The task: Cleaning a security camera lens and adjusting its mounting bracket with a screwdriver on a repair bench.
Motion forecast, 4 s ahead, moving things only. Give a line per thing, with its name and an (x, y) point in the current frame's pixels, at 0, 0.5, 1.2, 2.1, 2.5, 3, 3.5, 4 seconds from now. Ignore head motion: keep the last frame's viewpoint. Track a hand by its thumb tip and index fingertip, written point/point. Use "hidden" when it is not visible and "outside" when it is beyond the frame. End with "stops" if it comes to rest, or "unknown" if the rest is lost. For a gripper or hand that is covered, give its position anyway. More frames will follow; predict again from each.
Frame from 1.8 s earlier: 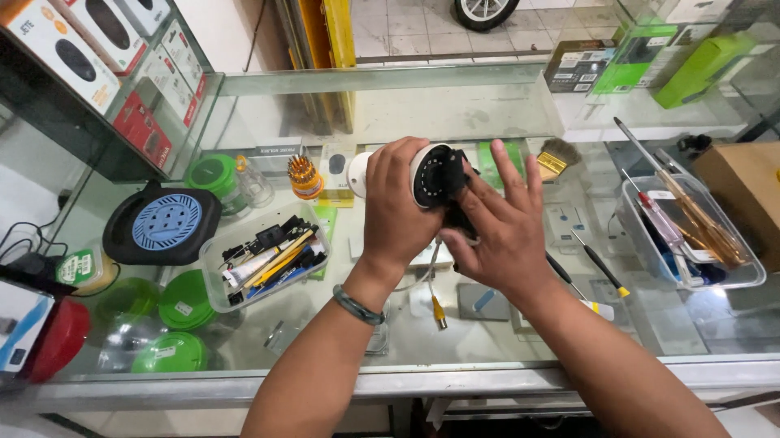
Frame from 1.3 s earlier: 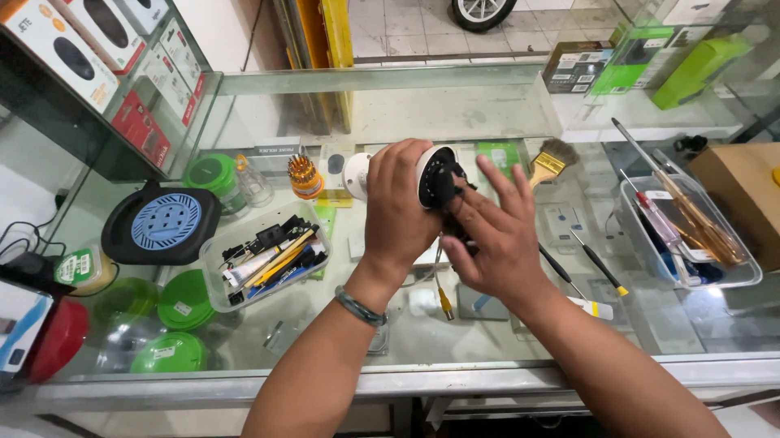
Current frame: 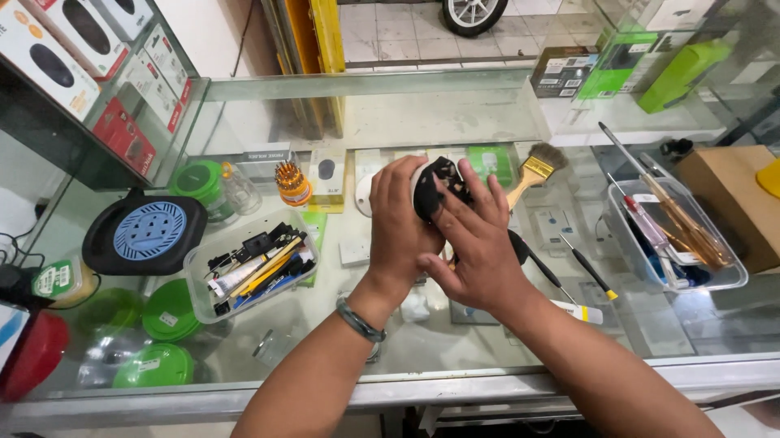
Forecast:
white bullet security camera: (417, 187) (399, 178) (410, 181) (413, 182) (417, 185) (414, 183) (418, 184) (425, 187)
left hand: (439, 195)/(426, 161) (424, 184)/(398, 150) (425, 189)/(412, 153) (433, 192)/(416, 156) (434, 196)/(417, 156) (430, 196)/(418, 155) (435, 200)/(418, 153) (437, 204)/(433, 157)
right hand: (412, 258)/(419, 199) (422, 247)/(420, 203) (418, 246)/(426, 195) (436, 232)/(437, 201) (429, 232)/(434, 201) (418, 248)/(420, 213) (438, 223)/(436, 190) (421, 249)/(423, 207)

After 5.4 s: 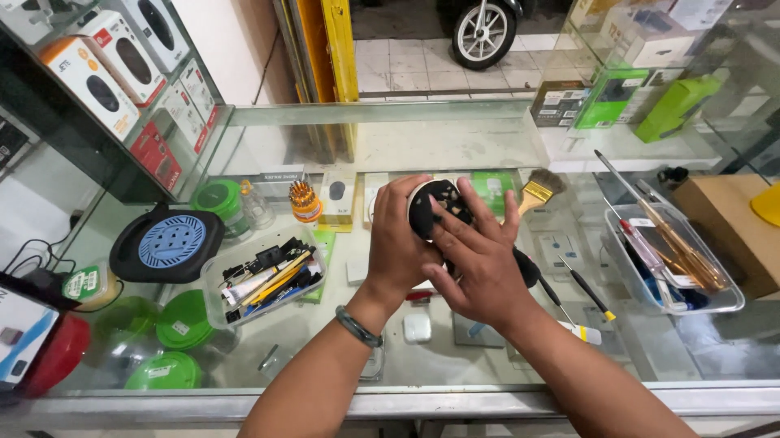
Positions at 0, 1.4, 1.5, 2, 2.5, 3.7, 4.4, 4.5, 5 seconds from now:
white bullet security camera: (423, 206) (431, 212) (431, 213) (434, 215) (432, 208) (401, 192) (421, 203) (429, 210) (424, 211)
black and tan patterned cloth: (448, 212) (458, 225) (457, 226) (459, 228) (457, 238) (457, 247) (491, 223) (469, 236) (462, 251)
left hand: (438, 219)/(426, 182) (452, 230)/(444, 181) (452, 233)/(442, 181) (461, 232)/(444, 183) (447, 228)/(435, 181) (429, 205)/(389, 158) (436, 214)/(427, 172) (446, 221)/(446, 180) (439, 219)/(434, 180)
right hand: (420, 267)/(421, 222) (444, 238)/(455, 198) (445, 235)/(454, 196) (437, 240)/(443, 203) (420, 258)/(419, 224) (461, 266)/(449, 236) (506, 203)/(510, 188) (479, 214)/(476, 200) (468, 222)/(463, 211)

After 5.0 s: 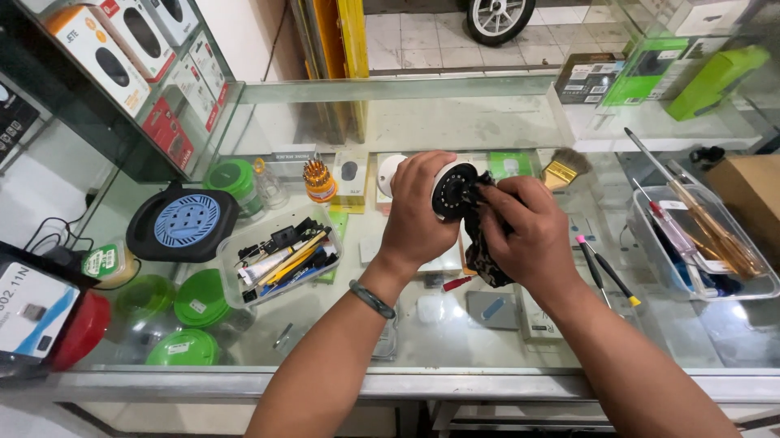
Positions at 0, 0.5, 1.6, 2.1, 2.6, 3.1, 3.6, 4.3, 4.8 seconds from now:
white bullet security camera: (444, 190) (448, 188) (443, 184) (455, 192) (453, 191) (461, 194) (451, 190) (449, 185) (451, 194)
black and tan patterned cloth: (483, 231) (480, 236) (473, 227) (483, 222) (482, 226) (501, 194) (489, 203) (533, 188) (494, 197)
left hand: (458, 198)/(455, 157) (458, 201)/(452, 156) (447, 202)/(451, 152) (461, 209)/(470, 159) (458, 203)/(468, 160) (471, 211)/(477, 163) (452, 206)/(459, 157) (476, 201)/(452, 155) (467, 200)/(465, 164)
right hand: (489, 201)/(485, 190) (485, 208)/(479, 200) (484, 203)/(477, 201) (495, 194)/(482, 194) (486, 206)/(476, 211) (499, 187)/(498, 183) (475, 214)/(462, 220) (557, 157)/(555, 148) (480, 198)/(471, 188)

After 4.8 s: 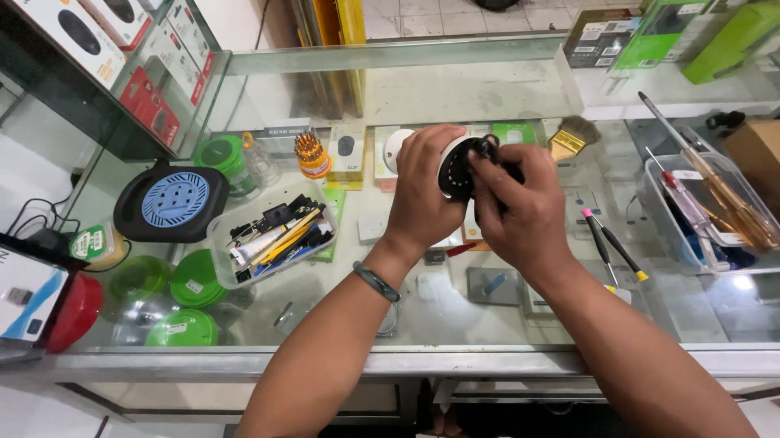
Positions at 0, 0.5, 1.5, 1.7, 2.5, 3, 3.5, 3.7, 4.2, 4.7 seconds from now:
white bullet security camera: (450, 165) (446, 161) (442, 157) (446, 158) (437, 155) (445, 158) (443, 158) (445, 158) (452, 160) (444, 157)
black and tan patterned cloth: (495, 168) (484, 173) (521, 170) (485, 168) (471, 187) (477, 173) (475, 181) (475, 170) (479, 168) (474, 175)
left hand: (467, 172)/(465, 132) (456, 171)/(454, 130) (465, 172)/(445, 124) (461, 169)/(450, 126) (445, 172)/(436, 125) (456, 175)/(449, 128) (457, 169)/(445, 128) (457, 167)/(449, 128) (460, 180)/(462, 134) (456, 174)/(448, 127)
right hand: (480, 170)/(471, 158) (472, 186)/(460, 181) (552, 130)/(557, 111) (467, 179)/(471, 155) (464, 195)/(450, 186) (473, 182)/(464, 160) (477, 188)/(463, 178) (471, 183)/(458, 175) (474, 187)/(460, 173) (470, 198)/(451, 195)

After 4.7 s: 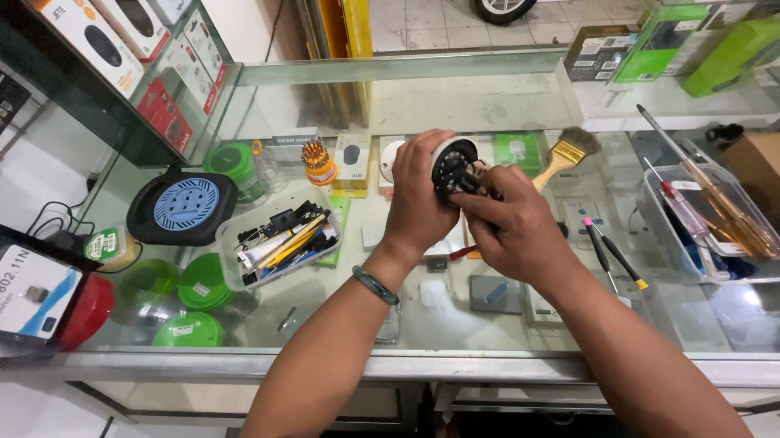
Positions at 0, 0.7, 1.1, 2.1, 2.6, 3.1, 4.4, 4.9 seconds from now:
white bullet security camera: (446, 165) (454, 173) (448, 160) (468, 173) (458, 162) (445, 178) (472, 161) (474, 173)
black and tan patterned cloth: (475, 183) (492, 166) (525, 194) (508, 203) (494, 199) (520, 179) (509, 187) (526, 162)
left hand: (457, 181)/(449, 136) (484, 189)/(465, 142) (477, 188)/(440, 126) (491, 201)/(474, 142) (432, 132)/(455, 144) (445, 151)/(452, 142) (499, 191)/(458, 130) (494, 202)/(470, 146)
right hand: (471, 205)/(453, 202) (487, 174)/(476, 162) (540, 148)/(530, 141) (522, 154)/(524, 152) (516, 166)/(521, 163) (578, 142)/(575, 129) (515, 195)/(502, 131) (531, 164)/(525, 141)

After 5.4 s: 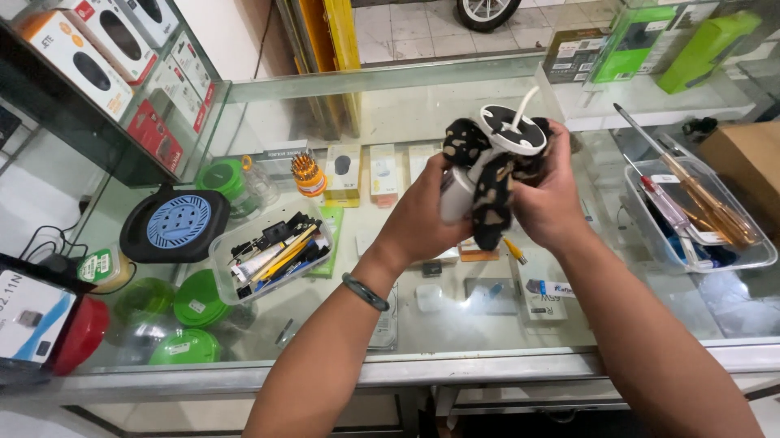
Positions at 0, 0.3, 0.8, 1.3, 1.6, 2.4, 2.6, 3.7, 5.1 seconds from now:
white bullet security camera: (463, 185) (501, 191) (502, 207) (496, 192) (490, 183) (489, 184) (489, 187) (494, 200) (473, 193)
black and tan patterned cloth: (487, 176) (472, 199) (494, 233) (498, 192) (480, 195) (488, 202) (490, 204) (479, 224) (462, 221)
left hand: (482, 222)/(462, 161) (486, 228)/(483, 169) (500, 234)/(480, 192) (501, 234)/(463, 176) (484, 211)/(460, 166) (466, 207)/(466, 163) (469, 216)/(463, 171) (487, 231)/(492, 190) (462, 206)/(464, 174)
right hand: (492, 180)/(527, 129) (502, 158)/(495, 157) (515, 193)/(483, 186) (519, 117)/(517, 146) (510, 159)/(510, 178) (506, 147)/(503, 160) (499, 149)/(490, 160) (497, 172)/(514, 183) (473, 175)/(487, 174)

